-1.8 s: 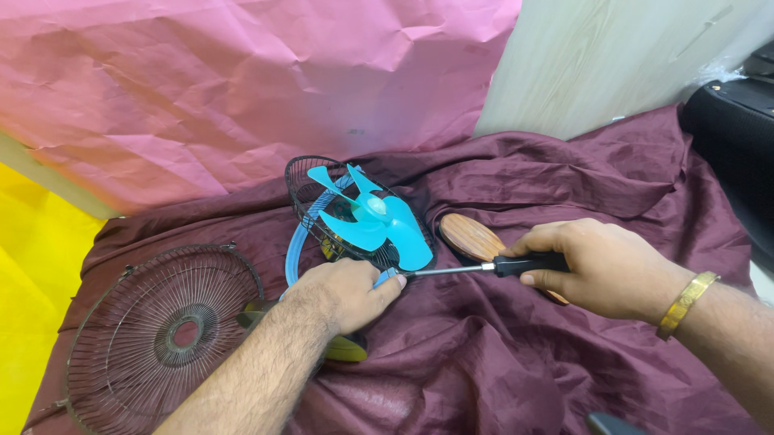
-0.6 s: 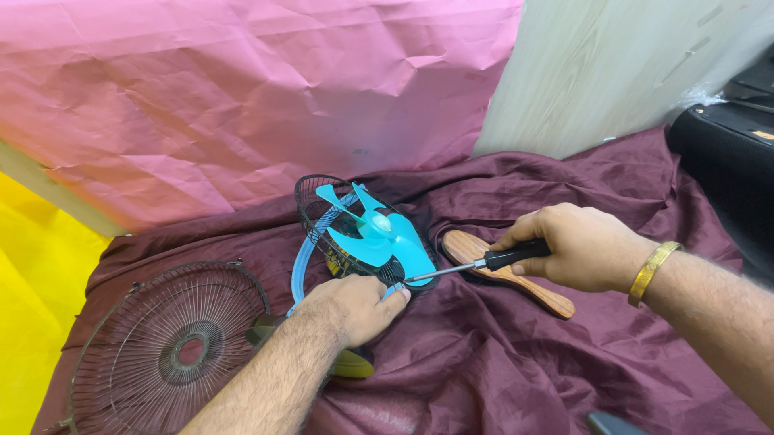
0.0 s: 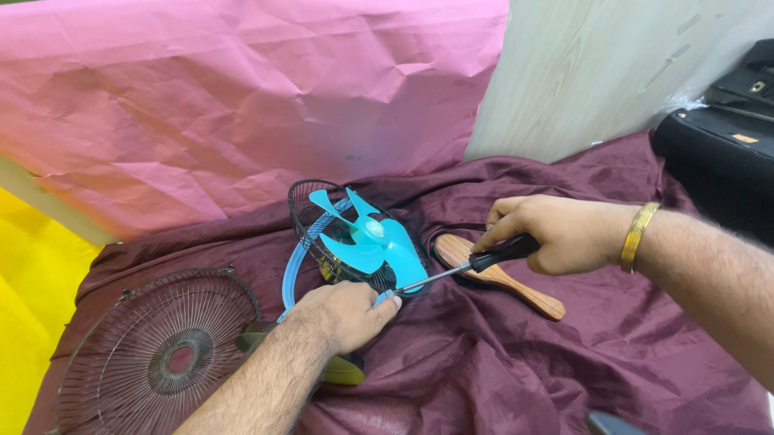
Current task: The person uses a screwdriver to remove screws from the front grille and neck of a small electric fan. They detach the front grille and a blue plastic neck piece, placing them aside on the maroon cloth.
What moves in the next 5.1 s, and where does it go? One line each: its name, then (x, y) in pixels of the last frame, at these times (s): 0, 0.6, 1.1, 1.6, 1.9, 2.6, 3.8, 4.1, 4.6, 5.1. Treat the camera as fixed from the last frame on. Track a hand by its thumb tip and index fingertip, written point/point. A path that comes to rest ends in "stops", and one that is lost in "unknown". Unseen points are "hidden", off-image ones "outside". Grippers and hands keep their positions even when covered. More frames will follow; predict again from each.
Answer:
black-handled screwdriver: (479, 261) (470, 251) (465, 249) (471, 258) (471, 254) (469, 253) (470, 257) (473, 266) (478, 265) (470, 253)
left hand: (397, 301)/(371, 316) (396, 301)/(369, 316) (396, 303)/(368, 316) (398, 306)/(367, 320) (398, 306)/(369, 319) (394, 307)/(367, 315) (403, 322)/(368, 321) (402, 321)/(366, 318) (407, 318)/(366, 321) (398, 302)/(367, 324)
right hand: (527, 265)/(469, 254) (511, 212)/(518, 196) (535, 201)/(535, 201) (543, 226)/(531, 209) (533, 219)/(528, 199) (528, 215)/(539, 194) (531, 219)/(546, 208) (539, 240)/(555, 223) (531, 232)/(556, 222) (520, 214)/(538, 199)

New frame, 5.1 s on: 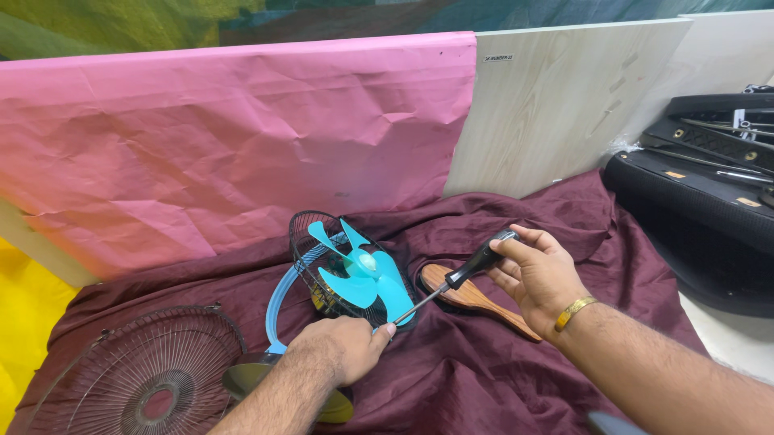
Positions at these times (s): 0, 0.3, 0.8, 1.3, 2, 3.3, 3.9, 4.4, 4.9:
right hand: (499, 241)/(513, 228) (496, 231)/(505, 222) (498, 228)/(512, 221) (504, 234)/(516, 225) (507, 243)/(521, 240) (501, 230)/(510, 218) (494, 220)/(506, 217) stops

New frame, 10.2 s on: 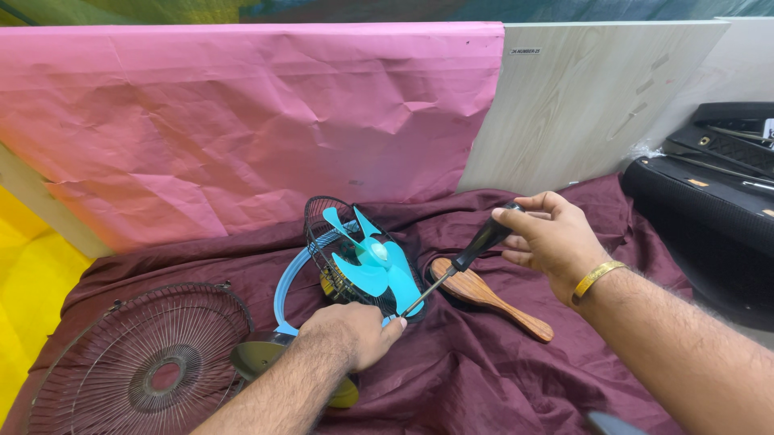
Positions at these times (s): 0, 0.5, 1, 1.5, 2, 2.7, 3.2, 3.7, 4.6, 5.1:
black-handled screwdriver: (461, 262) (461, 262) (461, 263) (459, 260) (455, 259) (450, 253) (447, 253) (447, 252) (472, 254) (466, 268)
right hand: (503, 219)/(513, 207) (505, 220)/(511, 208) (503, 221)/(509, 207) (503, 218)/(510, 202) (496, 216)/(505, 196) (490, 207)/(498, 192) (487, 203)/(492, 187) (483, 210)/(492, 190) (527, 208)/(527, 204) (522, 226)/(521, 225)

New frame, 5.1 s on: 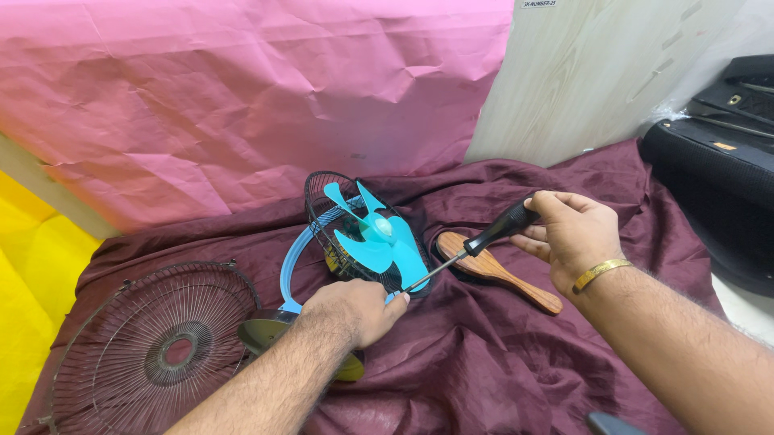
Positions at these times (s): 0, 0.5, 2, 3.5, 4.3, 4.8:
right hand: (534, 200)/(533, 199) (543, 205)/(541, 206) (543, 216)/(544, 216) (539, 210)/(537, 212) (545, 205)/(544, 206) (536, 211)/(537, 211)

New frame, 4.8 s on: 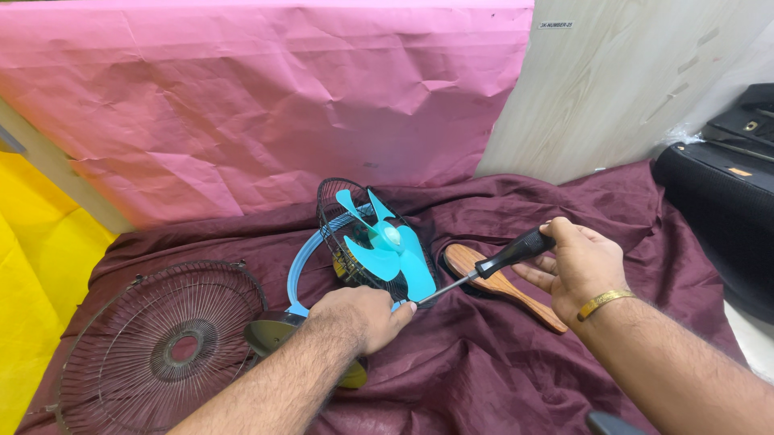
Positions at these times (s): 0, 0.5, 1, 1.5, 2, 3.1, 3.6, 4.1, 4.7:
black-handled screwdriver: (486, 267) (490, 267) (492, 269) (493, 268) (492, 268) (494, 278) (495, 287) (491, 275) (492, 273)
right hand: (548, 229)/(548, 229) (553, 229)/(551, 230) (556, 233)/(555, 236) (557, 234)/(556, 236) (557, 234)/(555, 236) (561, 251)/(555, 247) (546, 264)/(544, 257) (539, 262)/(559, 239) (549, 251)/(555, 229)

